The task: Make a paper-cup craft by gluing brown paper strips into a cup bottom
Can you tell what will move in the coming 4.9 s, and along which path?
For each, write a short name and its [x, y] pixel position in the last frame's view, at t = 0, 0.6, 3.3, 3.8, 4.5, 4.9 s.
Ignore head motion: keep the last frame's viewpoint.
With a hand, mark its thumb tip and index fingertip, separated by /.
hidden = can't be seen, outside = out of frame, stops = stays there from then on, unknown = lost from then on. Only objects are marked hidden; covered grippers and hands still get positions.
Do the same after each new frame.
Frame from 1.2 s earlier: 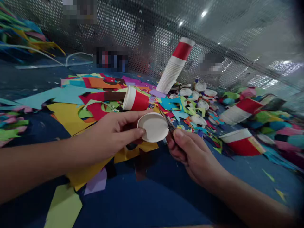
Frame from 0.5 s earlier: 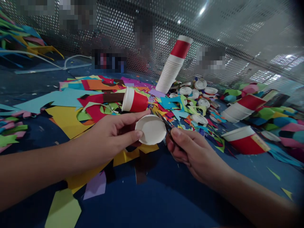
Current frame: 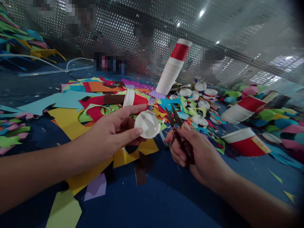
white paper cup bottom: [147, 125] [143, 118] [137, 138] [145, 139] [152, 156] [155, 160]
small dark snip scissors: [180, 134] [182, 128] [188, 145] stops
short brown paper strip: [141, 174] [141, 174] [141, 174] [142, 173] [159, 149] [167, 138]
pointed brown paper scrap: [146, 163] [146, 163] [208, 202] hidden hidden hidden
left hand: [146, 129]/[147, 107] [145, 123]/[143, 101] [148, 137]/[149, 130] [145, 154]/[150, 122] [146, 172]/[160, 120] [147, 174]/[162, 119]
right hand: [177, 121]/[167, 142] [178, 130]/[179, 127] [200, 183]/[213, 213] [142, 177]/[136, 165] [160, 140]/[164, 140] [165, 132]/[169, 135]

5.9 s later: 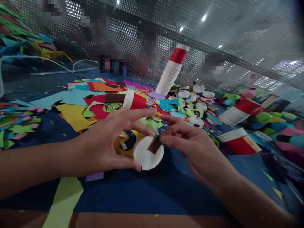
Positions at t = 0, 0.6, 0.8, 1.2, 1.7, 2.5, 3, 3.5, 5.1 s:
white paper cup bottom: [149, 153] [132, 143] [125, 135] stops
small dark snip scissors: [177, 136] [177, 136] [177, 136] [177, 136] [177, 136] [177, 136] [177, 131] [177, 128] [187, 119]
short brown paper strip: [154, 145] [150, 158] [149, 163] [149, 160] hidden hidden hidden [133, 170] [133, 170]
red paper scrap: [98, 108] [98, 108] [98, 108] [98, 108] [98, 108] [98, 108] [98, 108] [98, 108] [100, 92]
left hand: [145, 168]/[157, 111] [131, 150]/[142, 141] [138, 156]/[152, 143] [129, 154]/[128, 169] [139, 181]/[127, 167] [134, 166]/[145, 172] [132, 139]/[130, 144] [122, 130]/[124, 127] [98, 91]/[100, 89]
right hand: [159, 136]/[166, 139] [187, 135]/[193, 132] [164, 166]/[161, 172] [154, 170]/[156, 157] [166, 149]/[163, 156] [195, 183]/[204, 192] [164, 145]/[162, 138] [173, 133]/[181, 135] [182, 111]/[185, 116]

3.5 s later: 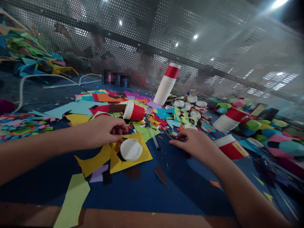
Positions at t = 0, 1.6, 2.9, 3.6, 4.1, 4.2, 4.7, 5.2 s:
small dark snip scissors: [172, 134] [179, 127] [164, 101] [168, 99] [166, 97] [162, 98] [151, 100] [126, 118]
red paper cup with white rim: [134, 111] [134, 111] [134, 111] [154, 105] [154, 102] [152, 102] [142, 105] [137, 101]
large brown paper rectangle: [117, 108] hidden [116, 108] [111, 93] [113, 95] [115, 91] [114, 100] [110, 111]
red paper scrap: [100, 111] [105, 103] [93, 105] [93, 105] [93, 105] hidden hidden hidden
left hand: [123, 136]/[124, 134] [103, 102]/[104, 100] [110, 111]/[108, 104] [104, 94]/[107, 94] [106, 92]/[105, 94] [109, 95]/[108, 95] [112, 98]/[108, 105] [108, 107]/[105, 108]
right hand: [170, 139]/[177, 142] [176, 120]/[179, 124] [155, 102]/[158, 104] [157, 101]/[161, 105] [158, 98]/[160, 105] [155, 99]/[159, 105] [144, 104]/[151, 106] [126, 126]/[131, 123]

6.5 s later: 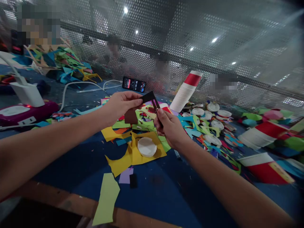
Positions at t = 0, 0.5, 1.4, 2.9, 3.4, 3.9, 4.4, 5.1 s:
small dark snip scissors: [157, 113] [163, 117] [165, 115] [157, 117] [163, 116] [168, 127] hidden hidden
black paper strip: [148, 98] [155, 105] [152, 104] [153, 108] [151, 108] [156, 132] [147, 146] [157, 134]
left hand: [144, 102]/[144, 100] [151, 111]/[150, 104] [148, 110]/[149, 103] [149, 113]/[148, 108] [149, 112]/[148, 106] [155, 135]/[155, 128] [142, 146]/[147, 144] [126, 123]/[131, 120]
right hand: [156, 107]/[152, 117] [157, 107]/[161, 120] [172, 101]/[158, 119] [156, 110]/[156, 126] [166, 104]/[156, 119] [162, 128]/[171, 137] [159, 147]/[152, 146] [166, 136]/[162, 135]

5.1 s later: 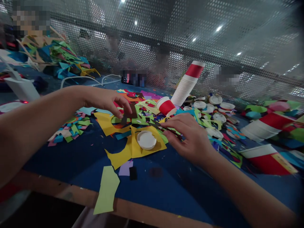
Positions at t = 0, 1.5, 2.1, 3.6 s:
small dark snip scissors: hidden [181, 113] [185, 120] [179, 117]
large brown paper rectangle: [129, 111] [155, 93] [164, 108] [167, 108]
left hand: [125, 117]/[130, 114] [144, 102]/[143, 101] [151, 115]/[149, 113] [154, 116]/[150, 114]
right hand: [165, 129]/[161, 128] [181, 112]/[178, 117] [184, 111]/[175, 120] [180, 115]/[178, 128]

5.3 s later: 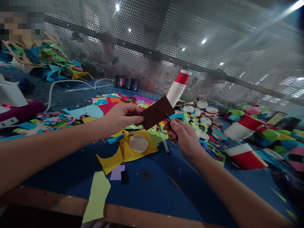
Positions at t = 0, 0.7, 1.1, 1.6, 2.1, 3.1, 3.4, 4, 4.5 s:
small dark snip scissors: [169, 120] [167, 121] [168, 119] [169, 120] [169, 123] [165, 121] [165, 120] [167, 118] [162, 117]
large brown paper rectangle: [157, 113] [156, 115] [157, 113] [156, 115] [158, 115] [159, 123] [159, 123] [129, 115] [132, 118]
left hand: [145, 119]/[144, 119] [145, 120]/[143, 120] [145, 120]/[142, 120] [145, 120]/[144, 121] [147, 122]/[145, 121] [148, 128]/[145, 128] [148, 128]/[144, 128] [126, 111]/[129, 111] [132, 114]/[134, 109]
right hand: [169, 119]/[165, 130] [168, 120]/[166, 132] [169, 119]/[167, 130] [169, 120]/[170, 134] [169, 121]/[169, 133] [167, 121]/[170, 136] [167, 121]/[166, 134] [155, 126]/[165, 125] [156, 128]/[161, 123]

